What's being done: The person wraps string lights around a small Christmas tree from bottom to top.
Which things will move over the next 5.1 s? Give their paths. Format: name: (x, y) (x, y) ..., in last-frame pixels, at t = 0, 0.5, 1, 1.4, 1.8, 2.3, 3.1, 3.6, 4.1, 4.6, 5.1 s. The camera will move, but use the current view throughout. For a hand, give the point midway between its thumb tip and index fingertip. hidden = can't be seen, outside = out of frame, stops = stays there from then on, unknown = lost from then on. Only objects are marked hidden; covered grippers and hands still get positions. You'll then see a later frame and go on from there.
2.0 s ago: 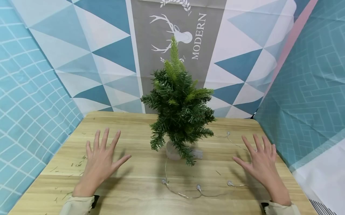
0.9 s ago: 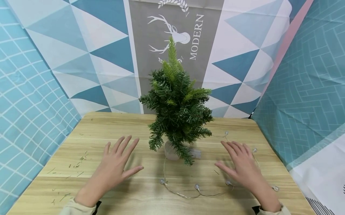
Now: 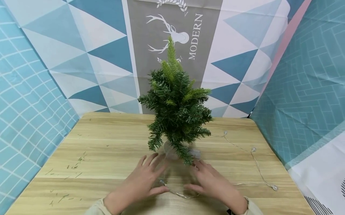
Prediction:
clear bulb string lights: (237, 184) (228, 183) (229, 177) (202, 178) (206, 177) (219, 173) (223, 153) (221, 144) (225, 149) (227, 143) (222, 125)
left hand: (167, 176) (169, 189) (170, 196) (165, 190) (158, 179) (153, 172) (163, 165) (165, 158) (161, 154) (165, 153) (164, 150)
right hand: (184, 180) (195, 197) (197, 191) (196, 182) (207, 181) (226, 181) (235, 156) (239, 146) (256, 151) (265, 142) (253, 113)

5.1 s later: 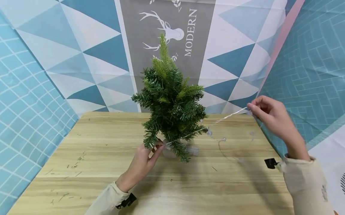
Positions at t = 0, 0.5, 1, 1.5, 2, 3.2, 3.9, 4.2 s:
clear bulb string lights: (218, 121) (206, 125) (203, 129) (201, 124) (202, 119) (216, 97) (196, 70) (190, 65)
left hand: (161, 148) (159, 151) (158, 151) (159, 152) (157, 152) (139, 153) (94, 45) (113, 26)
right hand: (249, 109) (224, 99) (216, 108) (207, 97) (215, 102) (223, 52) (190, 25) (179, 16)

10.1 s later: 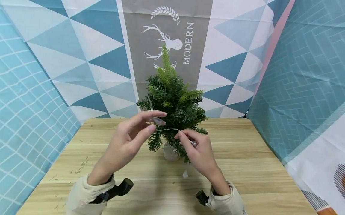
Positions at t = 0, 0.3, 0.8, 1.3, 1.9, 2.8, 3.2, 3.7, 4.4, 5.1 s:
clear bulb string lights: (158, 122) (164, 126) (167, 126) (165, 125) (164, 137) (167, 127) (170, 126) (173, 128) (175, 128) (177, 128)
left hand: (155, 121) (161, 128) (159, 130) (154, 128) (146, 129) (152, 125) (158, 126) (159, 128) (150, 128) (134, 132)
right hand: (174, 138) (185, 133) (205, 128) (212, 135) (189, 148) (195, 142) (197, 143) (207, 142) (223, 122) (218, 93)

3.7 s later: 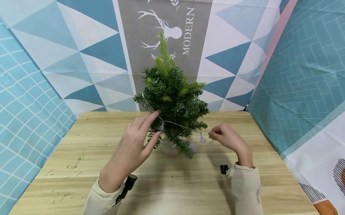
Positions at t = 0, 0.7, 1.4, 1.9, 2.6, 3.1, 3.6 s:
left hand: (157, 124) (148, 124) (131, 129) (122, 113) (126, 65) (149, 58) (158, 72)
right hand: (207, 137) (224, 117) (220, 87) (212, 68) (189, 48) (184, 53) (170, 68)

